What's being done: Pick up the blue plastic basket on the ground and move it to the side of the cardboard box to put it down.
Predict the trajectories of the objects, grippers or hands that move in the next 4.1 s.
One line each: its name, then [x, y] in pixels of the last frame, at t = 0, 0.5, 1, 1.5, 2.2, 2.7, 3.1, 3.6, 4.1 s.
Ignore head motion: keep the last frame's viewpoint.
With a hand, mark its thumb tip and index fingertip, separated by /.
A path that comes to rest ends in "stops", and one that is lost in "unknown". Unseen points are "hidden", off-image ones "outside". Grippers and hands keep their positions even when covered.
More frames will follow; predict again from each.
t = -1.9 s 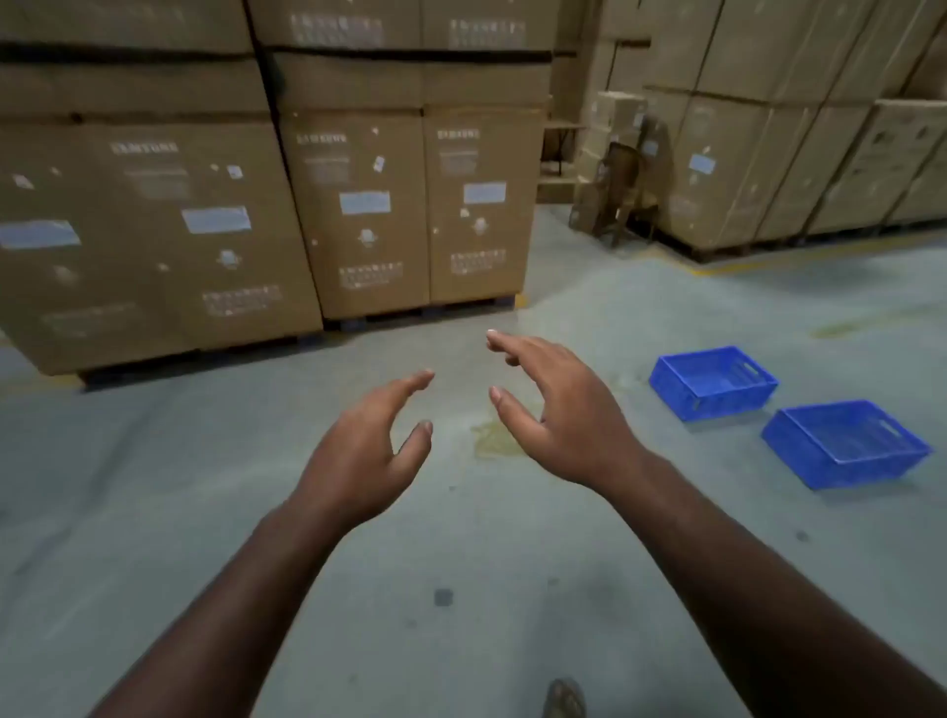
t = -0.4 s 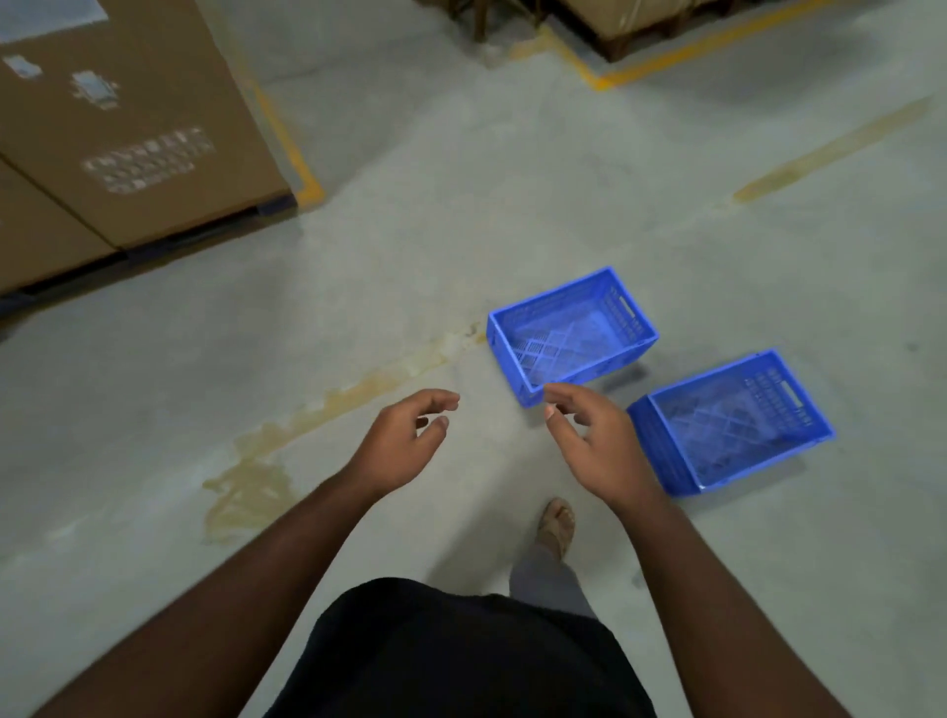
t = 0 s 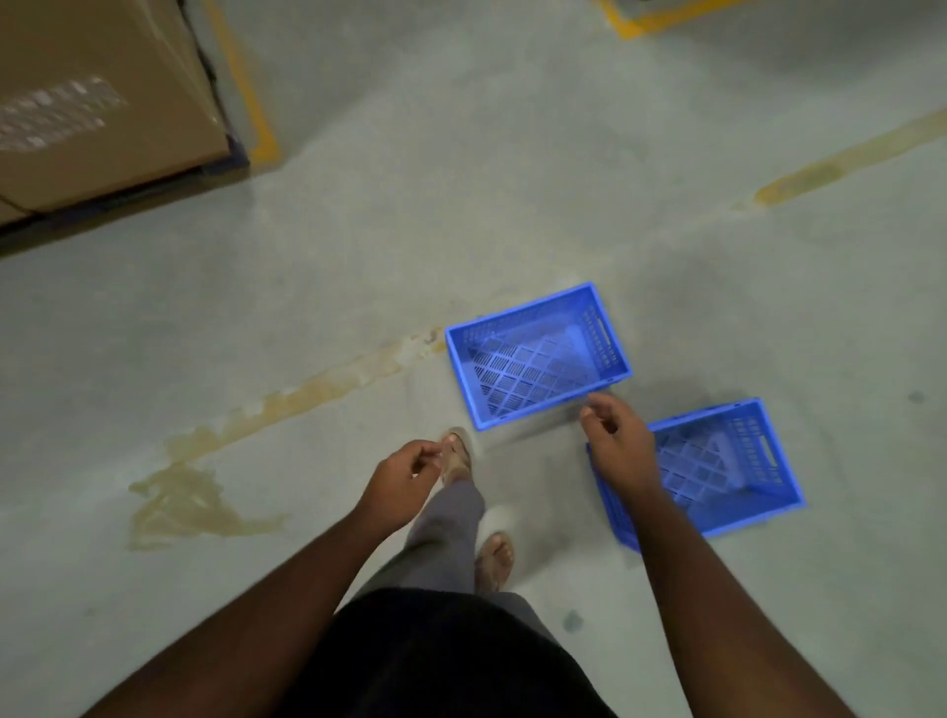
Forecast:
blue plastic basket with lattice bottom: [537, 357] [537, 357] [529, 355] [500, 367] [323, 461] outside outside outside outside
left hand: [438, 466]/[444, 458] [510, 366]/[486, 371] [493, 385]/[465, 397] [432, 415]/[425, 425] [175, 689]/[155, 676] outside outside outside outside
right hand: [584, 415]/[584, 403] [576, 345]/[582, 334] [607, 353]/[616, 350] [601, 342]/[600, 346] [449, 390]/[451, 372] [98, 553]/[77, 533] outside outside outside

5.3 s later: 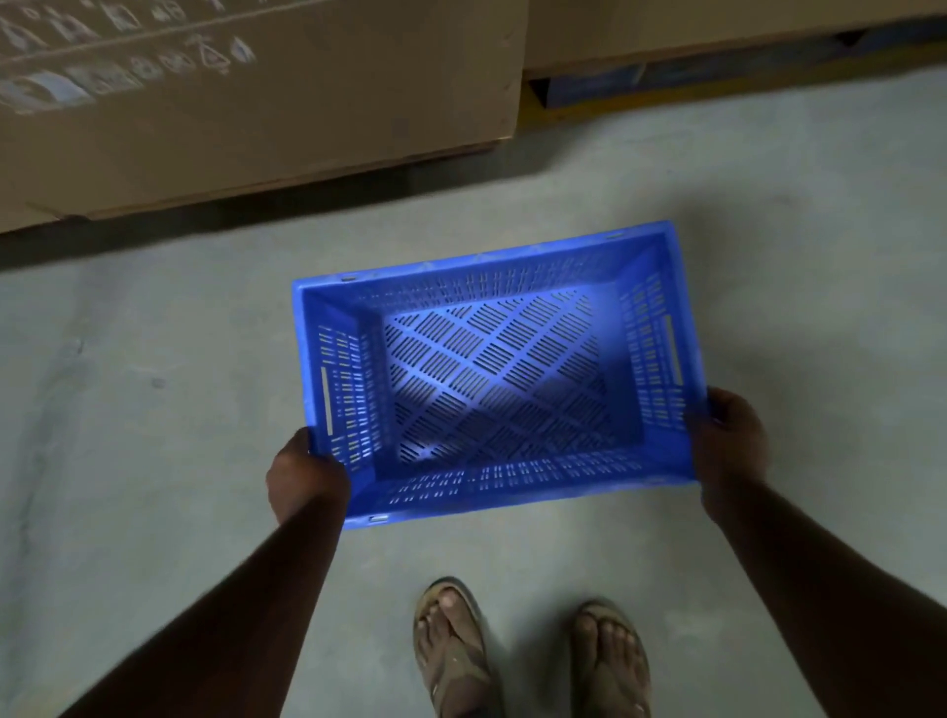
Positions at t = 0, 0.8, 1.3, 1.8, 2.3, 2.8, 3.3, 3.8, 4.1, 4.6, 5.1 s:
left hand: [322, 468]/[323, 442] [374, 579]/[399, 549] unknown
right hand: [686, 417]/[699, 393] outside/[873, 632] unknown

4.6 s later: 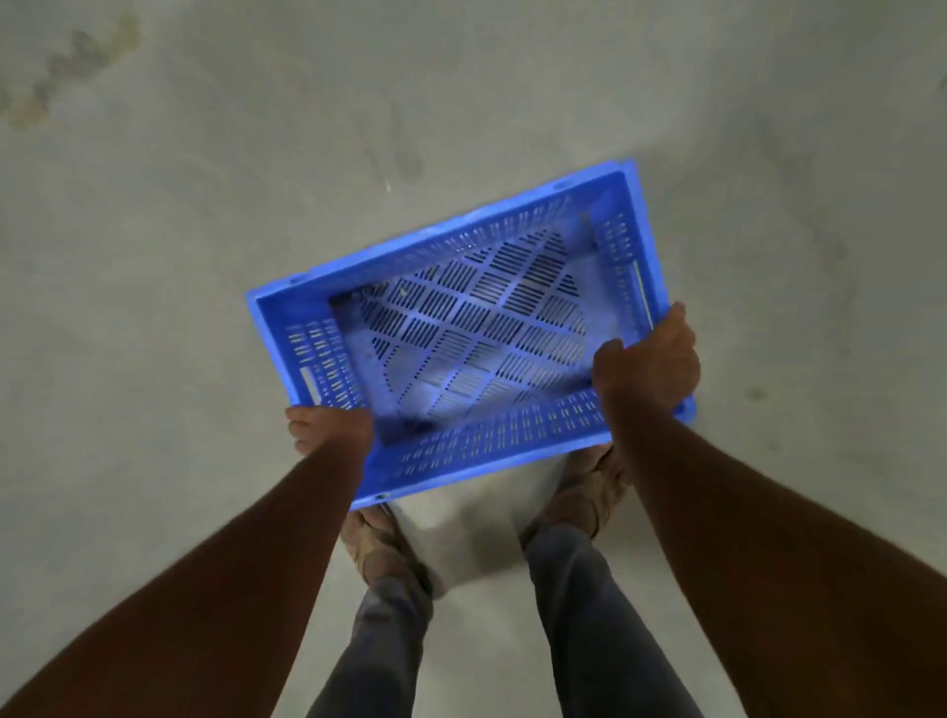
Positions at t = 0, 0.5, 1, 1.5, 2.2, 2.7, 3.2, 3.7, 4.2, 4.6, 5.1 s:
blue plastic basket with lattice bottom: [471, 335] [342, 452] hidden hidden hidden hidden hidden outside outside outside outside
left hand: [354, 415]/[304, 417] [113, 616]/[123, 585] unknown
right hand: [616, 345]/[678, 313] [609, 430]/[631, 391] unknown

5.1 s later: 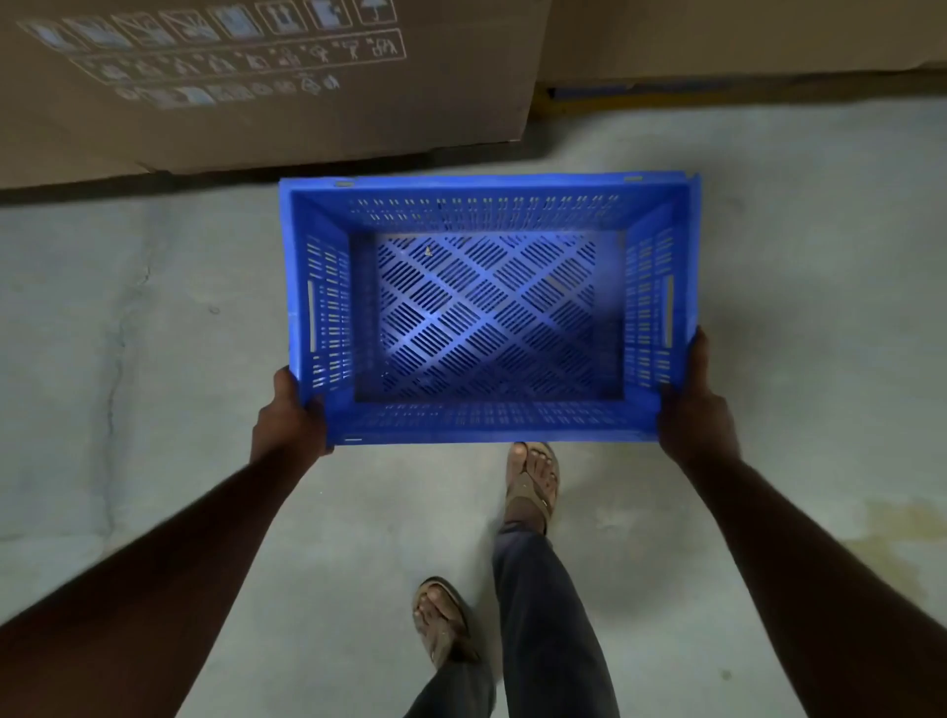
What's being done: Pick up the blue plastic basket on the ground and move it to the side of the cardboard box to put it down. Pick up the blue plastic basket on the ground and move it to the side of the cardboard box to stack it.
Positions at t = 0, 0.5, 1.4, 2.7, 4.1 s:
blue plastic basket with lattice bottom: [490, 308] [494, 321] [498, 316] [509, 318] [509, 318]

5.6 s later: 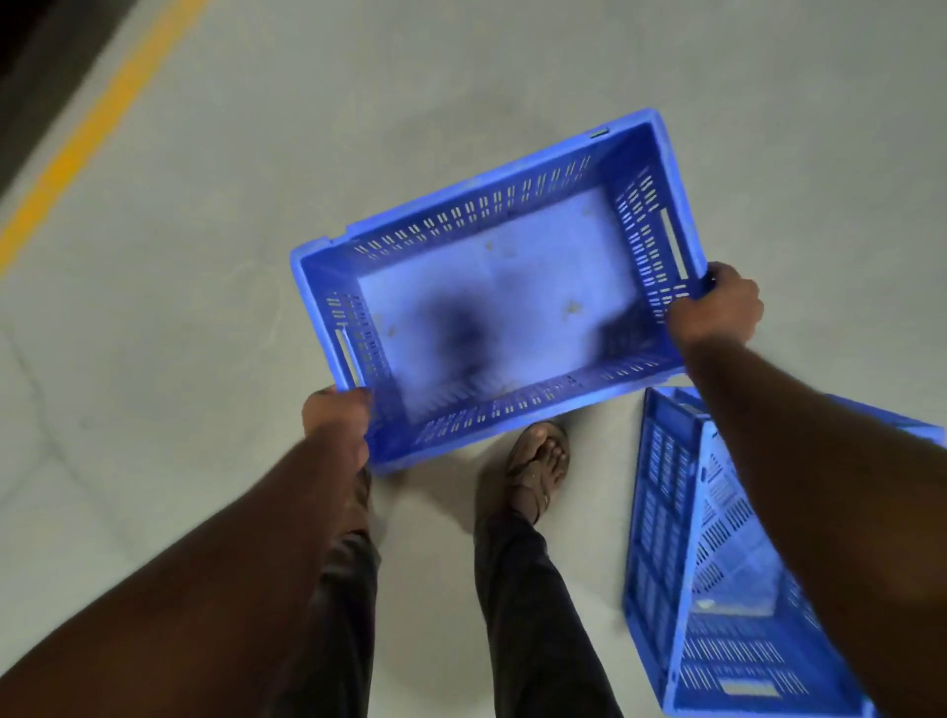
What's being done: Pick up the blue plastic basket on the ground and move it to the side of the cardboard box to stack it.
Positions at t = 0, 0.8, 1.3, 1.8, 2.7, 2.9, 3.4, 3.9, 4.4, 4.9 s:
blue plastic basket with solid bottom: [503, 290] outside outside outside outside outside outside outside outside outside

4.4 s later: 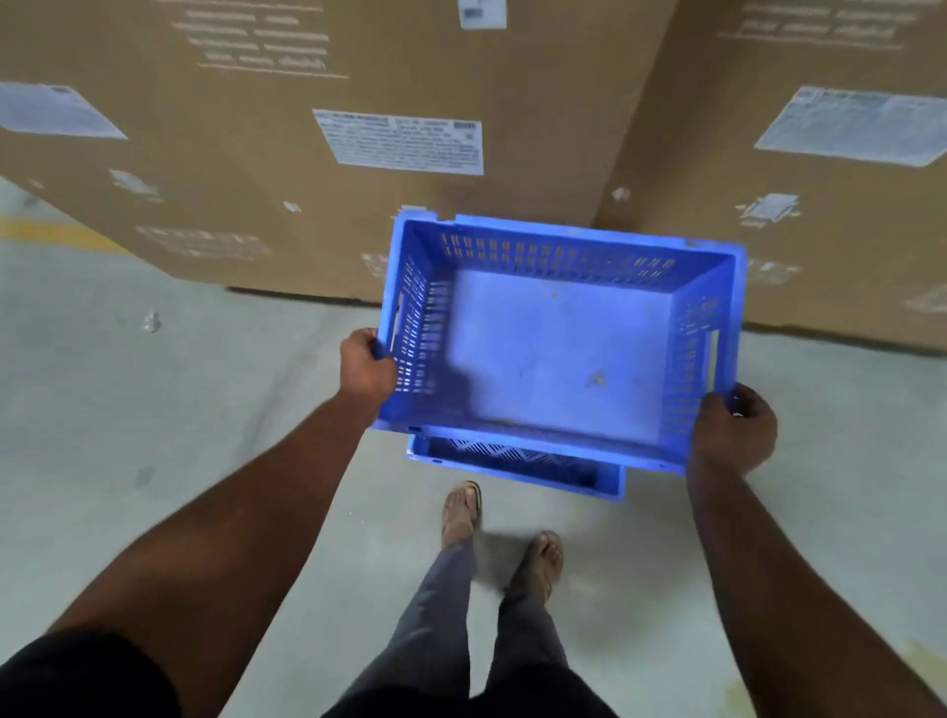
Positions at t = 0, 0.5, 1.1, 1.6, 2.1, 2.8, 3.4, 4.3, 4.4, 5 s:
blue plastic basket with solid bottom: [559, 340] [543, 355] [547, 339] [540, 354] [538, 370] [532, 399] [532, 400] [523, 405] stops
left hand: [386, 365]/[388, 357] [412, 374]/[414, 365] [425, 362]/[418, 353] [420, 367]/[410, 360] [411, 393]/[403, 383] [401, 424]/[393, 410] [410, 429]/[389, 404] [348, 628]/[352, 609] [299, 664]/[301, 644] outside
right hand: [714, 396]/[724, 390] [662, 398]/[673, 392] [657, 403]/[683, 367] [645, 421]/[674, 381] [645, 440]/[672, 398] [643, 473]/[672, 429] [640, 473]/[675, 432] [463, 614]/[455, 598] [403, 651]/[391, 638] outside

